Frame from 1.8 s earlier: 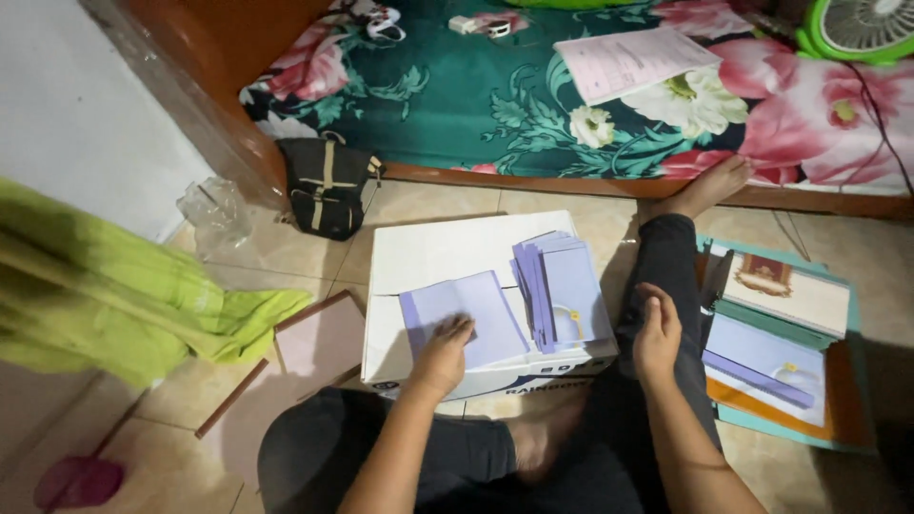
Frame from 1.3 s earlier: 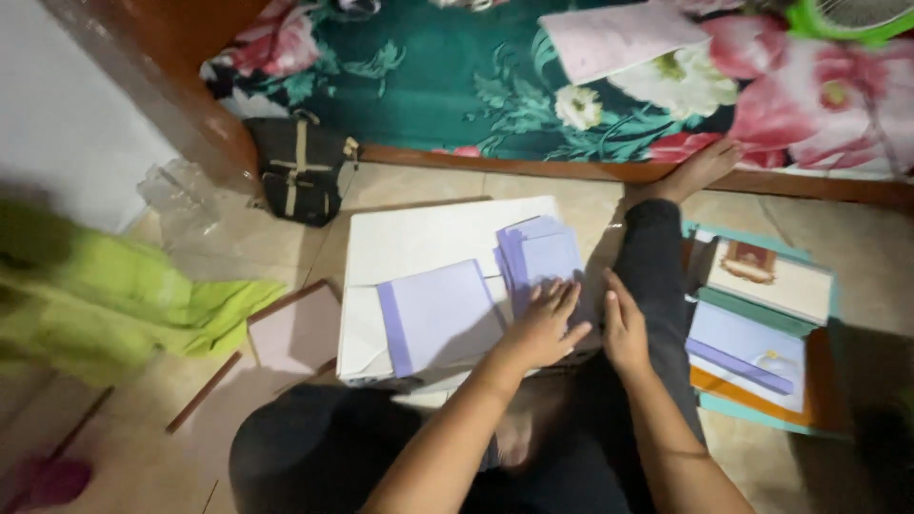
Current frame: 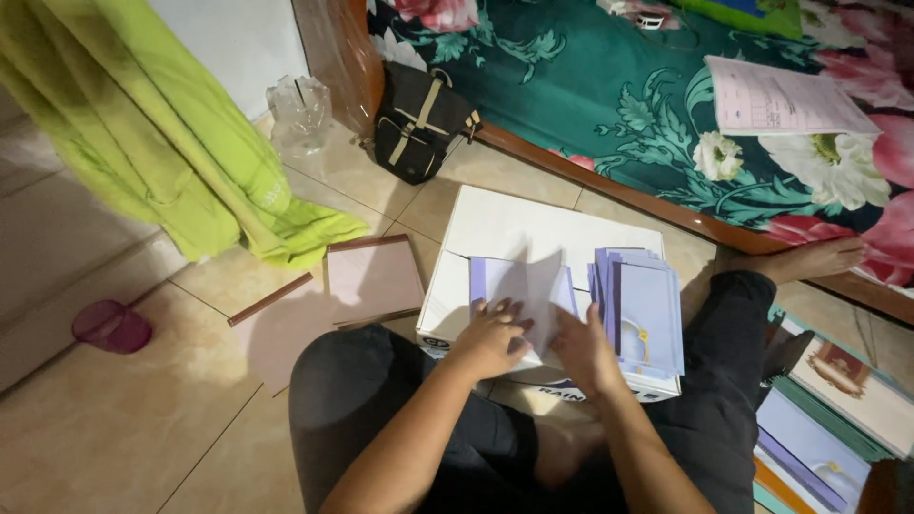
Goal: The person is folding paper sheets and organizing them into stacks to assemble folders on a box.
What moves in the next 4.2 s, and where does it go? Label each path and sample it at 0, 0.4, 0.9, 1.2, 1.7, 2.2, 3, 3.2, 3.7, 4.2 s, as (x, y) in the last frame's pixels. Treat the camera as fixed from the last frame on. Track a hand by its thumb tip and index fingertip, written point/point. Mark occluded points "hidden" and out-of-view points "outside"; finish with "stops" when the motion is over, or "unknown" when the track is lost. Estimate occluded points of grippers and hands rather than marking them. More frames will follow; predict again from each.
lavender folder sheet: (520, 297) (499, 306) (503, 305) (514, 312) (535, 302) (692, 308) (653, 319) stops
lavender folder sheet: hidden (556, 311) (556, 311) (556, 311) (556, 311) (556, 311) (532, 305) stops
left hand: (529, 344)/(523, 327) (506, 326)/(507, 299) (502, 328)/(505, 302) (550, 369)/(543, 347) (537, 324)/(551, 288) (700, 379)/(691, 336) (562, 354)/(548, 328) (554, 342)/(539, 327) (550, 352)/(538, 332) (537, 334)/(538, 330)
right hand: (592, 306)/(559, 306) (526, 335)/(528, 316) (534, 376)/(528, 343) (612, 355)/(609, 327) (740, 346)/(736, 330) (732, 341)/(717, 328) (576, 342)/(592, 333) (586, 333)/(594, 322) (601, 325)/(595, 321) (607, 326)/(607, 319)

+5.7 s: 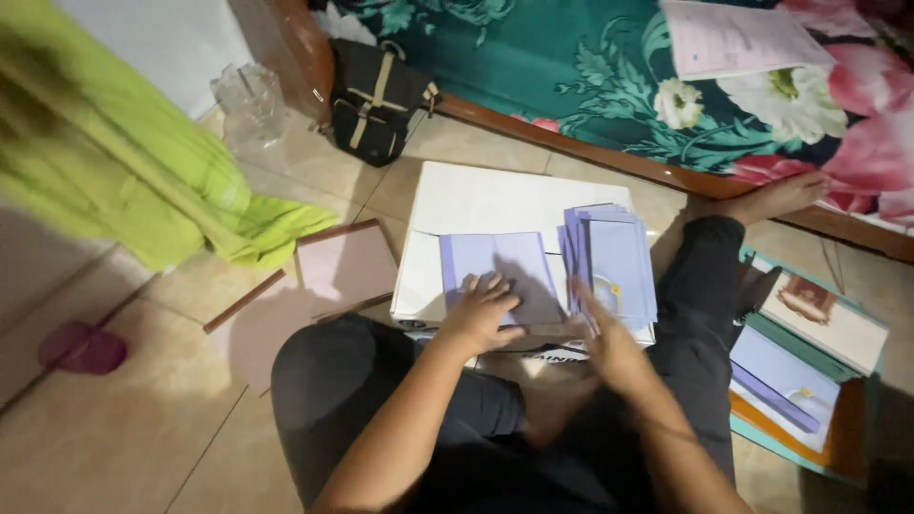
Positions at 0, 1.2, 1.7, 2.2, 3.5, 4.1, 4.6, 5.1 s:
lavender folder sheet: (471, 276) (625, 261) (621, 266) (621, 266) (621, 266) (621, 266) (621, 266) hidden
lavender folder sheet: (526, 276) (526, 276) (507, 280) (497, 276) (467, 277) (474, 277) (576, 257) (624, 268)
left hand: (518, 329)/(513, 305) (599, 294)/(616, 270) (529, 327)/(514, 299) (515, 305)/(510, 302) (516, 326)/(515, 307) (503, 300)/(510, 293) (575, 325)/(579, 295) (535, 323)/(519, 291)
right hand: (579, 320)/(573, 279) (644, 307)/(642, 274) (569, 310)/(568, 297) (584, 277)/(542, 275) (541, 319)/(535, 290) (552, 317)/(542, 294) (585, 285)/(585, 286) (610, 288)/(621, 271)

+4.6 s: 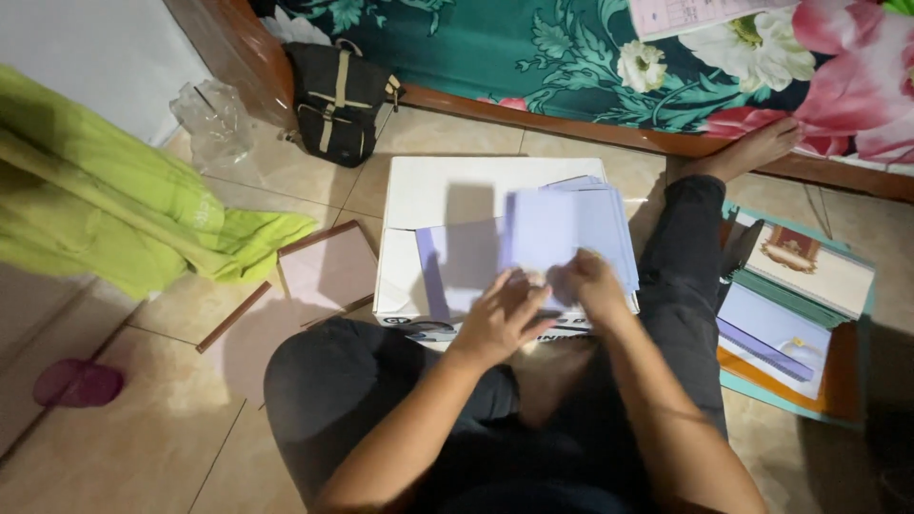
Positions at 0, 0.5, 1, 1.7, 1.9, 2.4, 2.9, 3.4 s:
lavender folder sheet: (543, 243) (598, 247) (600, 246) (600, 246) (600, 246) (600, 246) (600, 246) hidden
lavender folder sheet: (463, 267) (463, 267) (430, 281) (401, 284) (408, 277) (423, 280) (449, 272) (593, 224)
left hand: (549, 310)/(549, 281) (514, 313)/(496, 283) (494, 291)/(485, 288) (456, 287)/(457, 262) (457, 287)/(454, 262) (497, 318)/(490, 296) (489, 295)/(489, 292) (496, 289)/(490, 268)
right hand: (560, 268)/(561, 270) (587, 268)/(596, 250) (523, 285)/(529, 269) (456, 284)/(457, 260) (462, 267)/(460, 234) (519, 320)/(522, 269) (521, 302)/(517, 287) (629, 247)/(633, 247)

